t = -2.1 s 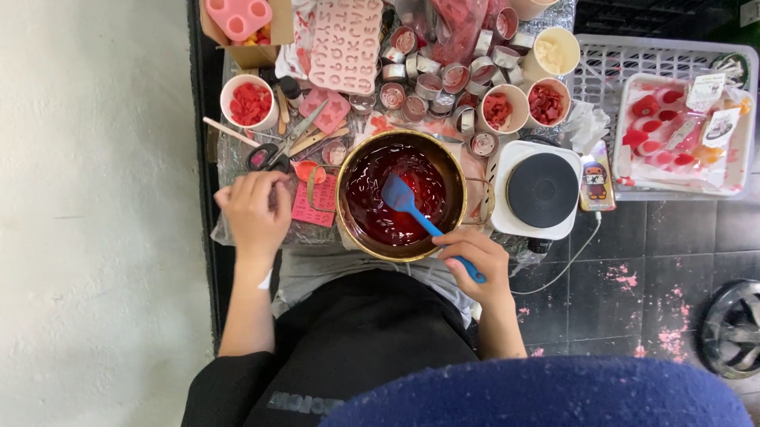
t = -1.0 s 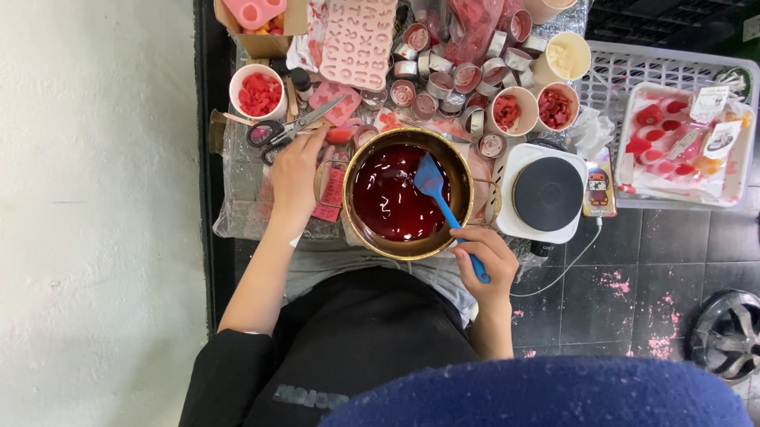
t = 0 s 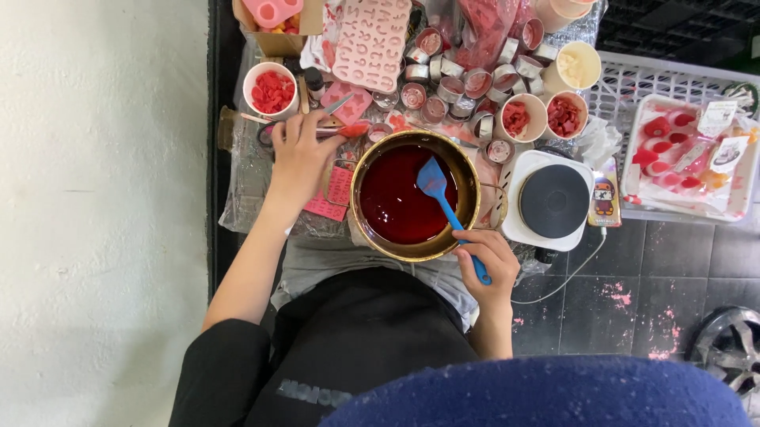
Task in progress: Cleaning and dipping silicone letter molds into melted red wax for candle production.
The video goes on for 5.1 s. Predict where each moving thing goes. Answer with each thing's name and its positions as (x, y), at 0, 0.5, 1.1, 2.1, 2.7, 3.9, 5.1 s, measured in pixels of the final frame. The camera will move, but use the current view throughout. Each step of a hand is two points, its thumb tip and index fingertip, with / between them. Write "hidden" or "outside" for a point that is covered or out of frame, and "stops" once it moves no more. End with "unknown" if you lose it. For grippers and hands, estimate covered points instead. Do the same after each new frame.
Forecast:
blue silicone spatula: (450, 215) (450, 215) (450, 216) (450, 216) (430, 220) (455, 221) (427, 213)
small bright pink letter mold: (332, 193) (332, 193) (332, 193) (332, 193) (335, 188) (297, 142) (301, 178)
small red wax-coated scoop: (353, 129) (362, 122) (361, 126) hidden (354, 146) stops
left hand: (332, 156)/(341, 141) (351, 151)/(355, 140) (345, 148)/(350, 142) (383, 171)/(374, 166) (349, 213)/(321, 160) (292, 141)/(282, 132) (280, 167)/(281, 156)
right hand: (457, 246)/(459, 247) (458, 248)/(459, 248) (458, 248)/(459, 249) (455, 249)/(459, 249) (433, 250)/(441, 246) (472, 249)/(470, 254) (471, 230)/(450, 232)

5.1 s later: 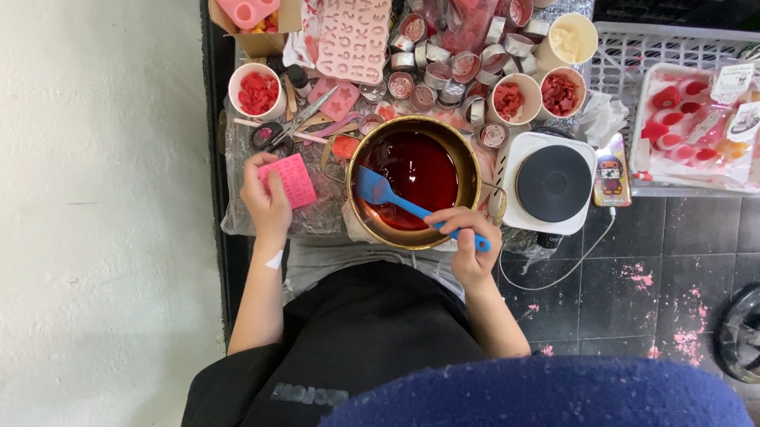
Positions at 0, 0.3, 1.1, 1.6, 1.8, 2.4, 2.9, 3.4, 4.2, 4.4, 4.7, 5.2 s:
blue silicone spatula: (418, 210) (441, 209) (425, 211) (406, 190) (394, 186) (377, 205) (419, 191) (459, 220) (460, 220) (461, 221) (461, 222) (455, 227)
small bright pink letter mold: (289, 181) (288, 179) (287, 179) (278, 173) (278, 173) (278, 173) (278, 173) (285, 182) (376, 169) (390, 151) (386, 153) (390, 162)
left hand: (271, 171)/(271, 160) (270, 168)/(271, 158) (272, 167)/(272, 156) (358, 233)/(324, 150) (367, 234)/(331, 157) (368, 231)/(331, 158) (308, 186)/(297, 159) (286, 178)/(273, 149) (366, 161)/(365, 148) (377, 154)/(375, 140) (374, 155)/(376, 135) (347, 174)/(327, 133)
right hand: (463, 226)/(443, 228) (493, 223)/(471, 225) (482, 233)/(458, 226) (424, 190)/(425, 182) (406, 185)/(407, 178) (375, 210)/(377, 206) (448, 216)/(446, 202) (504, 256)/(484, 244) (495, 262)/(476, 246) (499, 263)/(477, 246) (496, 263)/(476, 246) (505, 267)/(476, 251)

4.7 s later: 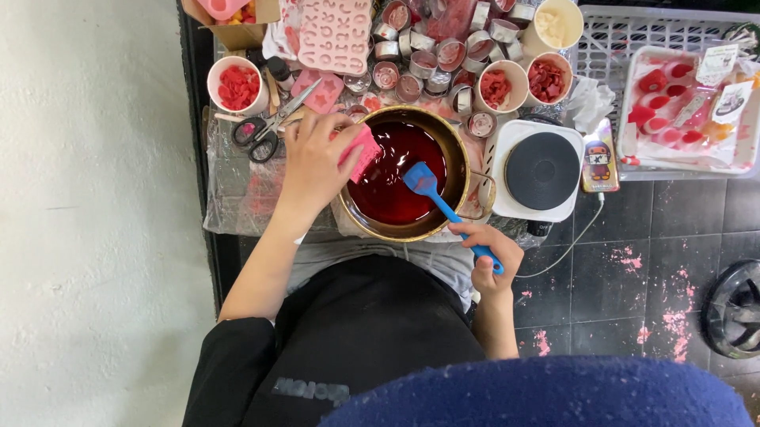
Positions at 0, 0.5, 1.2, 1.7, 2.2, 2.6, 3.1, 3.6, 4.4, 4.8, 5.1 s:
blue silicone spatula: (450, 216) (445, 221) (454, 219) (470, 228) (468, 220) (462, 210) (439, 214) (440, 209) (446, 211) (462, 213) (480, 203)
small bright pink letter mold: (361, 152) (362, 162) (362, 162) (362, 162) (362, 162) (374, 165) (372, 168) (373, 163) (383, 169) stops
left hand: (360, 150)/(361, 130) (333, 170)/(311, 129) (344, 185)/(335, 148) (336, 174)/(324, 145) stops
right hand: (486, 257)/(466, 240) (495, 261)/(467, 245) (507, 255)/(478, 240) (537, 270)/(492, 248) (531, 256)/(492, 243) (515, 235)/(485, 233) (478, 227)/(460, 232) (484, 230)/(467, 232) (492, 230)/(476, 230) (508, 243)/(490, 233) (536, 246)/(519, 231)

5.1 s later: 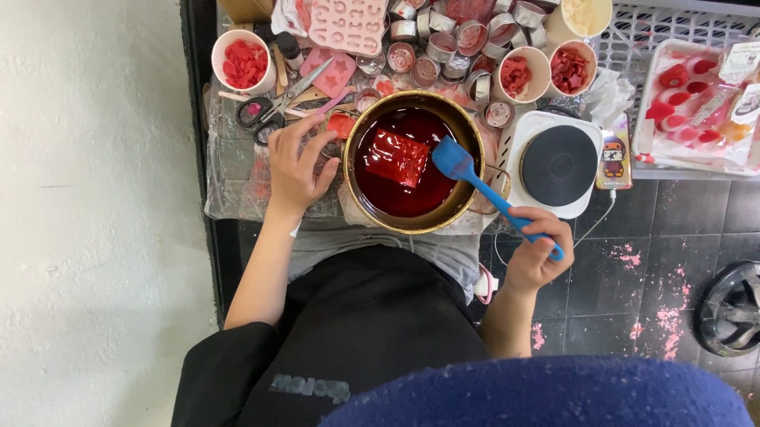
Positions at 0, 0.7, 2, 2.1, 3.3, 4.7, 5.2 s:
blue silicone spatula: (493, 197) (451, 181) (474, 193) (475, 191) (447, 181) (434, 198) (444, 191)
small bright pink letter mold: (397, 158) (414, 167) (389, 155) (389, 155) (389, 155) (383, 152) (397, 139)
right hand: (550, 244)/(531, 227) (493, 196)/(483, 196) (519, 212)/(516, 206) (519, 207)/(523, 205) (490, 215)/(488, 207) (467, 222)/(459, 214) (482, 220)/(472, 209)

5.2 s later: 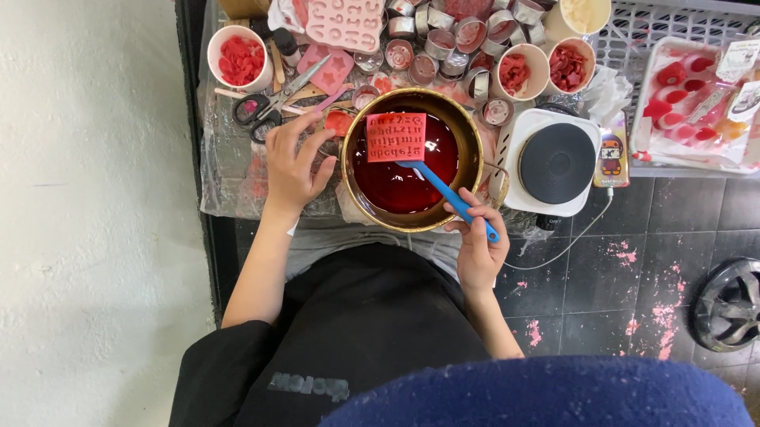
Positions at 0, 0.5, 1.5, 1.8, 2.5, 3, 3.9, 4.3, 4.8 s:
blue silicone spatula: (442, 190) (445, 190) (456, 199) (459, 198) (463, 199) (462, 199) (471, 193) (461, 191) (472, 212)
small bright pink letter mold: (395, 138) (396, 137) (403, 144) (408, 144) (410, 144) (409, 145) (386, 159) stops
right hand: (480, 218)/(470, 208) (487, 221)/(477, 212) (506, 229)/(491, 225) (513, 230)/(496, 225) (516, 230)/(500, 226) (517, 230)/(500, 226) (508, 234)/(496, 225) (505, 225)/(492, 218) (532, 235)/(517, 226)

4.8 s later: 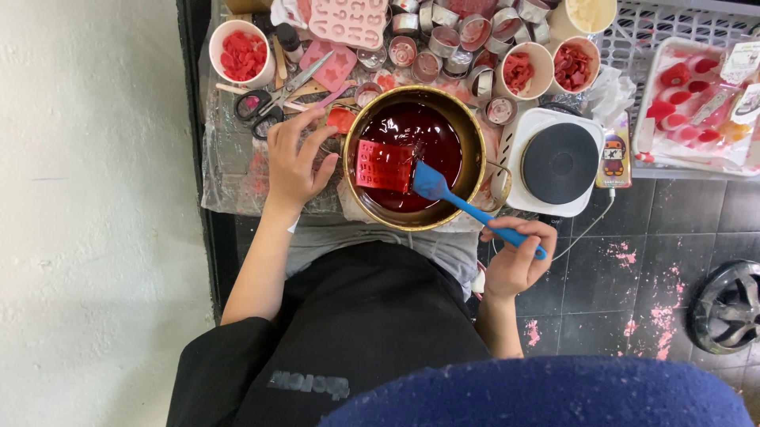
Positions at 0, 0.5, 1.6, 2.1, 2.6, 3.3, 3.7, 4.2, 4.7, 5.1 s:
blue silicone spatula: (474, 211) (442, 196) (437, 198) (440, 199) (440, 201) (459, 202) (470, 208) stops
small bright pink letter mold: (385, 166) (384, 158) (383, 160) (383, 160) (390, 164) (424, 161) (441, 168) stops
slim metal craft knife: hidden hidden hidden hidden hidden (447, 99) (447, 99) (437, 100) (385, 80) (321, 55)
left hand: (339, 151)/(331, 127) (338, 150)/(330, 127) (333, 154)/(327, 126) (272, 123)/(265, 107) (306, 117)/(311, 106) (289, 160)/(285, 152) (413, 96)/(412, 89) (395, 83)/(392, 83) (386, 88)/(383, 77) (275, 86)/(285, 78)
right hand: (534, 235)/(519, 225) (485, 223)/(471, 217) (487, 224)/(474, 221) (488, 224)/(475, 220) (491, 227)/(480, 225) (510, 232)/(497, 229) (521, 241)/(507, 237) (525, 243)/(511, 239) (525, 239)/(510, 237) (523, 236)/(509, 233)

